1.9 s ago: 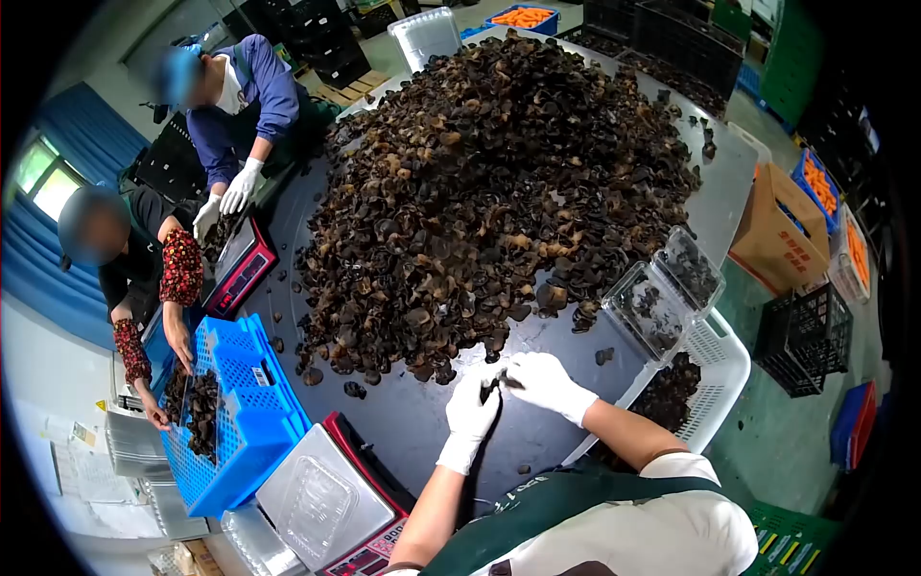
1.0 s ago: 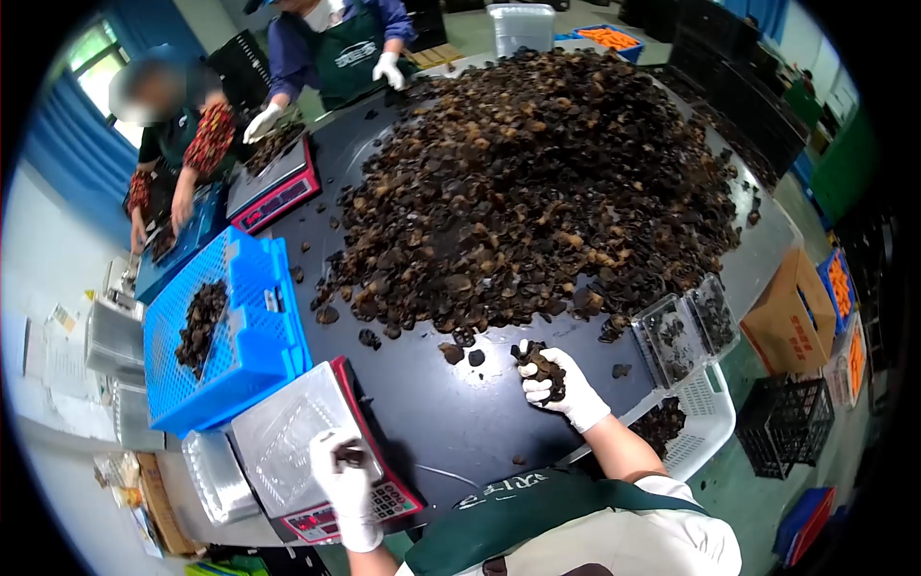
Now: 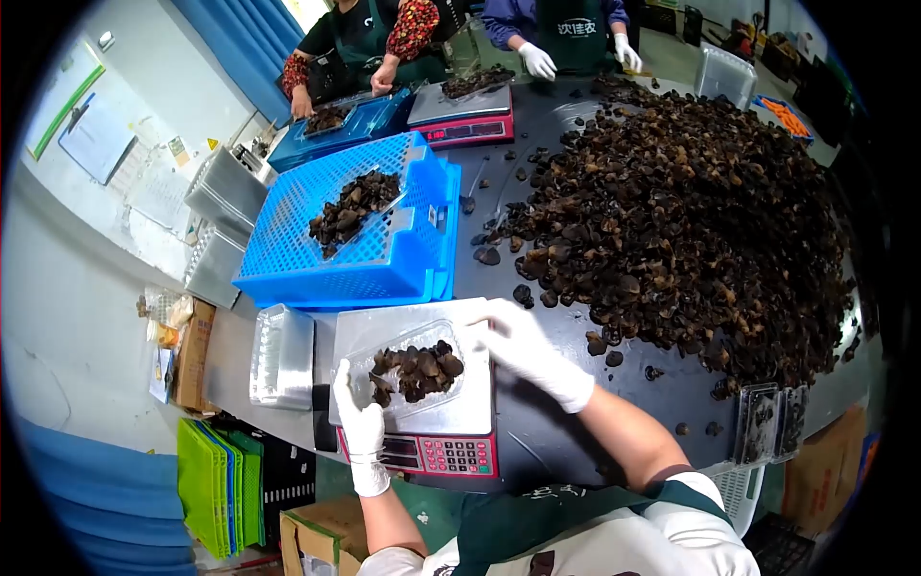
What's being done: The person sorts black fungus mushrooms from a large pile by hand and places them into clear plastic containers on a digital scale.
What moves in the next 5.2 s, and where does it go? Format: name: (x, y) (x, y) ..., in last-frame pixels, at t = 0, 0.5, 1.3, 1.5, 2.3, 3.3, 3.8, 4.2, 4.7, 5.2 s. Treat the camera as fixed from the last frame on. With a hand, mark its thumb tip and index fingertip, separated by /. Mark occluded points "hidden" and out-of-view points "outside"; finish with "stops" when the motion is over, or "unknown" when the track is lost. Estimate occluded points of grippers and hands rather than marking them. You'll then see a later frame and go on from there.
few black fungus pieces: hidden hidden (607, 358) (604, 362) (603, 401) (543, 443) (354, 395) (365, 383) (368, 392) (368, 392)
left hand: (371, 409)/(345, 360) (418, 386)/(421, 368) (609, 375)/(617, 343) (609, 367)/(617, 356) (613, 400)/(620, 396) (547, 424)/(562, 426) (355, 384)/(355, 376) (346, 384)/(343, 368) (310, 399)/(319, 379) (416, 422)/(418, 405)
right hand: (474, 335)/(465, 326) (584, 486)/(580, 473) (710, 424)/(711, 417) (676, 427)/(681, 416) (680, 459)/(672, 450) (596, 350)/(598, 338) (501, 362)/(491, 349) (393, 367)/(385, 346) (470, 352)/(454, 350) (589, 454)/(594, 450)

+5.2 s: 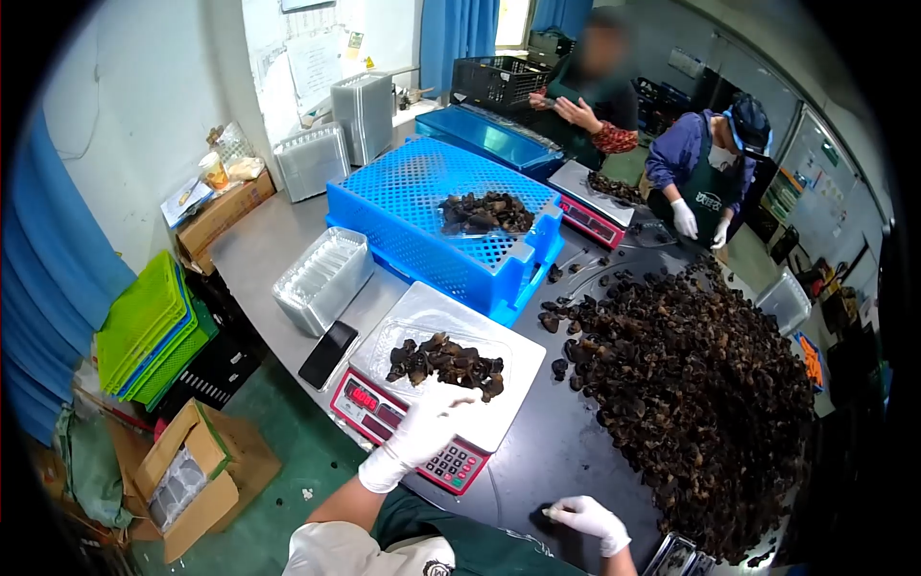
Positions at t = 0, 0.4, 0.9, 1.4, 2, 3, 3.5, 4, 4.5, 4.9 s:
brown fungus piece: hidden hidden hidden hidden hidden (551, 493) (552, 520) hidden hidden hidden
left hand: (467, 407)/(473, 394) (468, 360)/(466, 350) (555, 536)/(577, 503) (536, 568)/(543, 571) (539, 505)/(541, 498) (545, 490)/(547, 487) (541, 519)/(549, 514) (542, 524)/(557, 505) (502, 384)/(504, 379) (441, 356)/(434, 353)
right hand: (549, 514)/(549, 515) (498, 520)/(502, 508) outside (579, 554)/(583, 552) (554, 573)/(559, 573) (555, 522)/(558, 507) (547, 526)/(553, 522) (552, 559)/(555, 554) (566, 556)/(571, 547) (563, 555)/(568, 545)

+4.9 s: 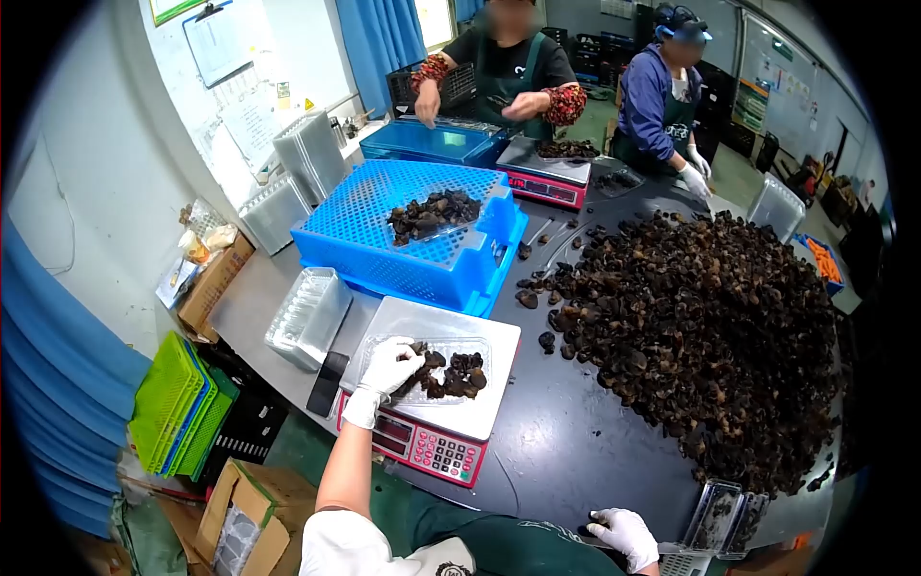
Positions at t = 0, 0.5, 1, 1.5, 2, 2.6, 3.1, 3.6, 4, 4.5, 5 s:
dark fungus piece: hidden hidden hidden hidden hidden (430, 348) (523, 422) hidden hidden hidden hidden
left hand: (419, 360)/(413, 358) (419, 344)/(422, 338) (424, 342)/(421, 344) (507, 453)/(500, 444) (423, 352)/(422, 348) (442, 360)/(446, 341) (531, 433)/(536, 416) (582, 458)/(588, 436) (591, 557)/(615, 553) (597, 553)/(619, 536) (607, 473)/(624, 440)
right hand: (589, 528)/(595, 517) (588, 516)/(594, 511) (588, 509)/(596, 508) stops

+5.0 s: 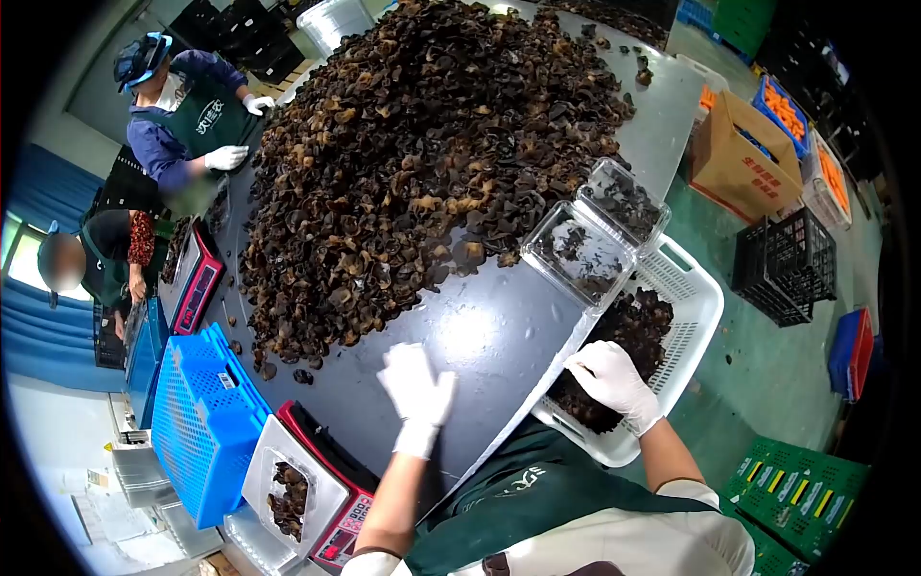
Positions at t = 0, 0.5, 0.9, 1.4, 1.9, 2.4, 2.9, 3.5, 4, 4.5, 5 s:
loose batch of black fungus: hidden hidden (362, 238) (378, 362) (386, 384) (420, 392) (418, 403) (423, 415) (413, 406) (410, 407) (343, 424)
left hand: (447, 375)/(417, 345) (438, 401)/(421, 376) (460, 438)/(436, 411) (347, 341)/(317, 323) (387, 402)/(356, 386) (419, 455)/(409, 448) (421, 447)/(397, 432) (404, 456)/(380, 443) (405, 428)/(395, 413) (422, 412)/(411, 392) (461, 432)/(457, 417)
right hand: (576, 367)/(573, 366) (493, 355)/(492, 352) (343, 241)/(347, 225) (386, 379)/(365, 352) (413, 397)/(380, 371) (476, 437)/(455, 433) (439, 427)/(431, 419) (443, 349)/(439, 344) (411, 374)/(399, 369) (486, 387)/(472, 374) (474, 372)/(463, 365)

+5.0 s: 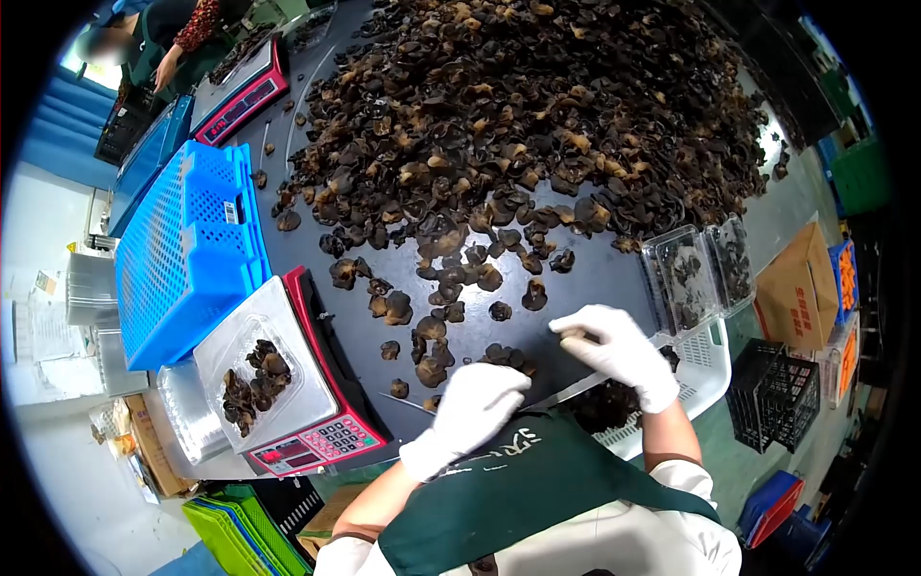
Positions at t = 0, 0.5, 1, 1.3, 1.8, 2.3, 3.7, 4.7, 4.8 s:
loose batch of black fungus: (449, 350) (449, 350) (449, 350) (449, 350) (449, 350) (449, 350) (444, 357) (451, 370) (451, 370)
left hand: (516, 399)/(523, 382) (401, 387)/(381, 358) (426, 404)/(411, 384) (439, 413)/(428, 399) (466, 399)/(464, 378) (483, 409)/(484, 374) (405, 310)/(391, 282) (390, 365)/(385, 343) (382, 345)/(372, 321)
right hand: (569, 345)/(561, 331) (486, 359)/(487, 354) (516, 368)/(513, 363) (427, 375)/(428, 375) (595, 381)/(575, 364) (599, 332)/(588, 312) (470, 321)/(464, 286) (469, 335)/(458, 326) (492, 318)/(482, 309)

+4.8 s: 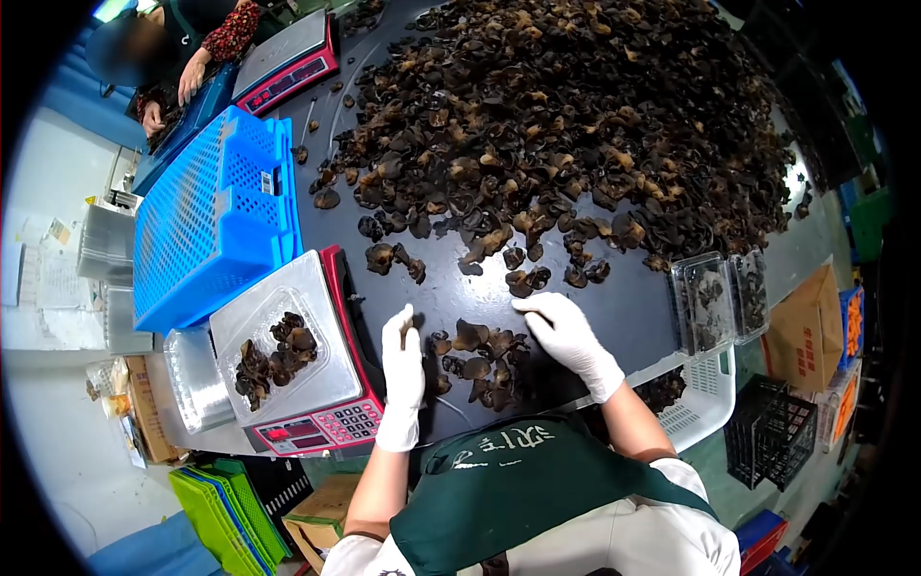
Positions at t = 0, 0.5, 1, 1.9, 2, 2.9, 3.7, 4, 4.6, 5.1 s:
loose batch of black fungus: (481, 361) (481, 361) (481, 361) (481, 361) (481, 361) (481, 361) (481, 361) (474, 369) (488, 359) (499, 362)
left hand: (413, 332)/(406, 308) (428, 279)/(422, 270) (448, 359)/(444, 337) (408, 356)/(409, 338) (407, 358)/(408, 344) (427, 347)/(424, 324) (459, 343)/(468, 328) (428, 330)/(434, 312) (440, 335)/(441, 312) (496, 354)/(495, 319)
right hand: (528, 317)/(519, 308) (537, 337)/(533, 327) (532, 343)/(529, 339) (501, 373)/(497, 367) (512, 374)/(511, 366) (564, 394)/(563, 384) (534, 292)/(540, 256) (476, 375)/(475, 337) (587, 277)/(585, 269) (523, 355)/(521, 342)

